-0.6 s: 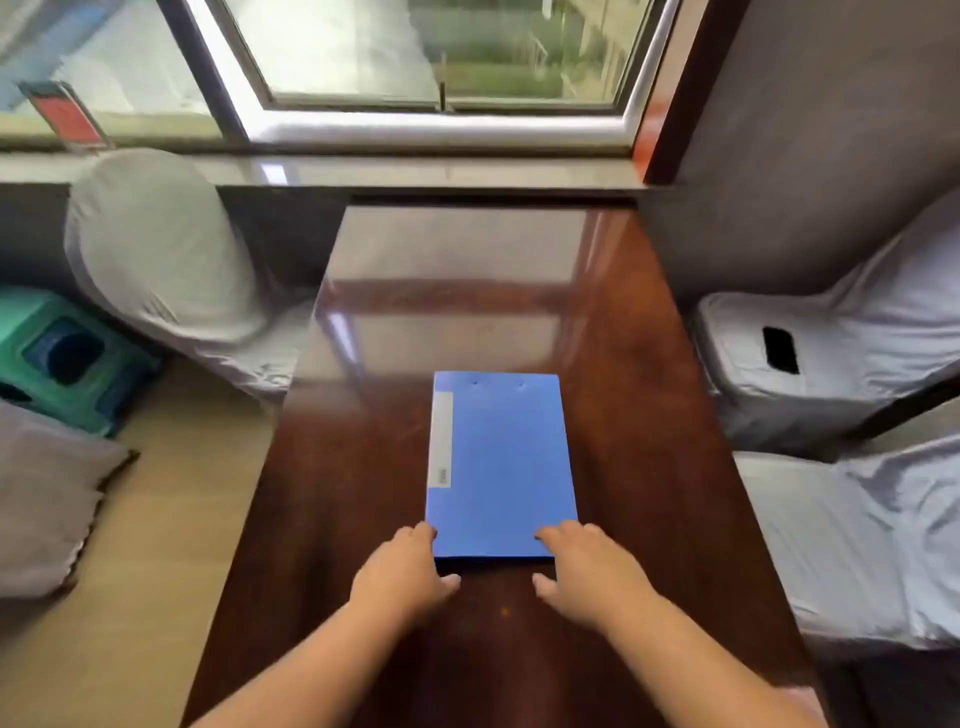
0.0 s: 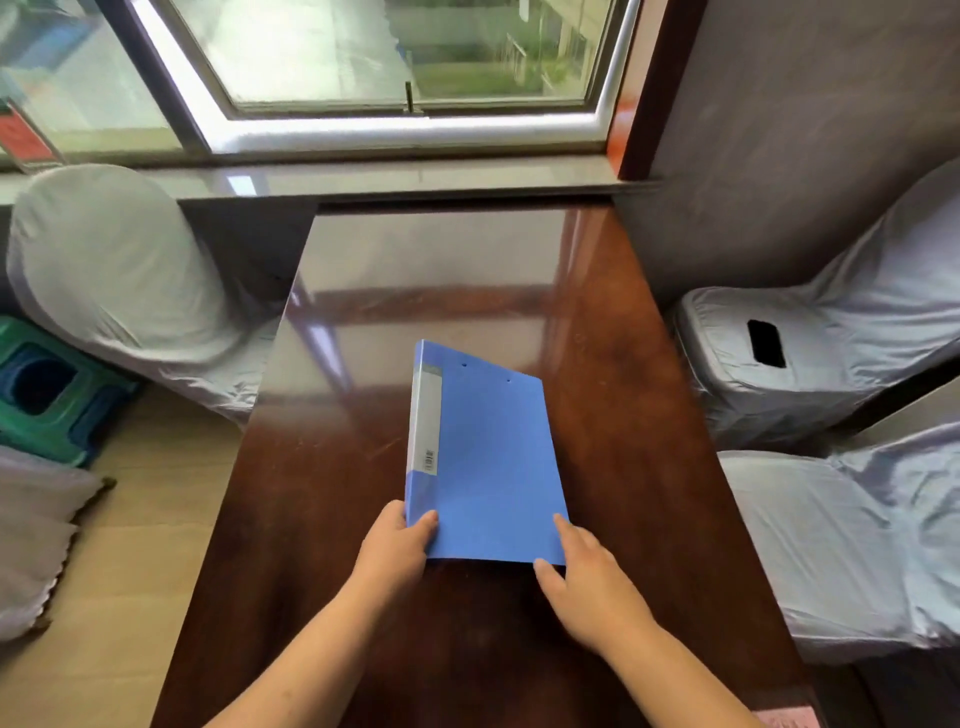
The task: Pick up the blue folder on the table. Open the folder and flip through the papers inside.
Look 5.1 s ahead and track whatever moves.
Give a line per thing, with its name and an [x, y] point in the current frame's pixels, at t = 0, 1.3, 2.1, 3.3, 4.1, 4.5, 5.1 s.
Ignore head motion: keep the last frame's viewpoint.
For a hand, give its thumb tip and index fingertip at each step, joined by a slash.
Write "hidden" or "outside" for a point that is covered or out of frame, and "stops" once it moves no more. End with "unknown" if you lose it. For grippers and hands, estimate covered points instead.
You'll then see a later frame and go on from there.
blue folder with menu pages: [483, 459] outside outside outside outside outside outside
left hand: [433, 512]/[428, 519] [168, 123]/[232, 210] [834, 151]/outside [811, 55]/outside outside/[53, 86] [742, 91]/outside unknown
right hand: [539, 555]/[559, 509] [870, 183]/[784, 141] [916, 76]/[831, 51] outside outside outside outside

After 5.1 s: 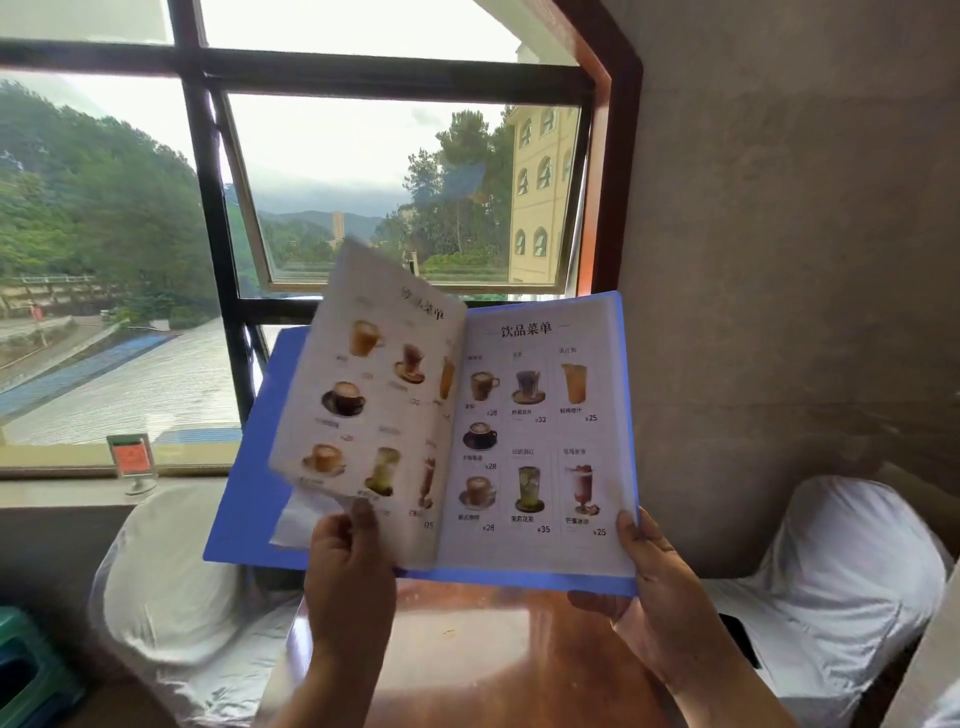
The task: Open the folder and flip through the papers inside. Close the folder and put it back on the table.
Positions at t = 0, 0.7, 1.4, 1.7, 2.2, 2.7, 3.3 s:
blue folder with menu pages: [441, 447] [421, 432] [494, 424] [506, 431] outside outside outside
left hand: [364, 489]/[376, 527] [350, 524]/[356, 522] [413, 511]/[402, 508] [433, 525]/[425, 521] outside outside outside
right hand: [622, 515]/[594, 498] [622, 502]/[593, 482] [589, 494]/[570, 470] [605, 512]/[589, 481] outside outside outside

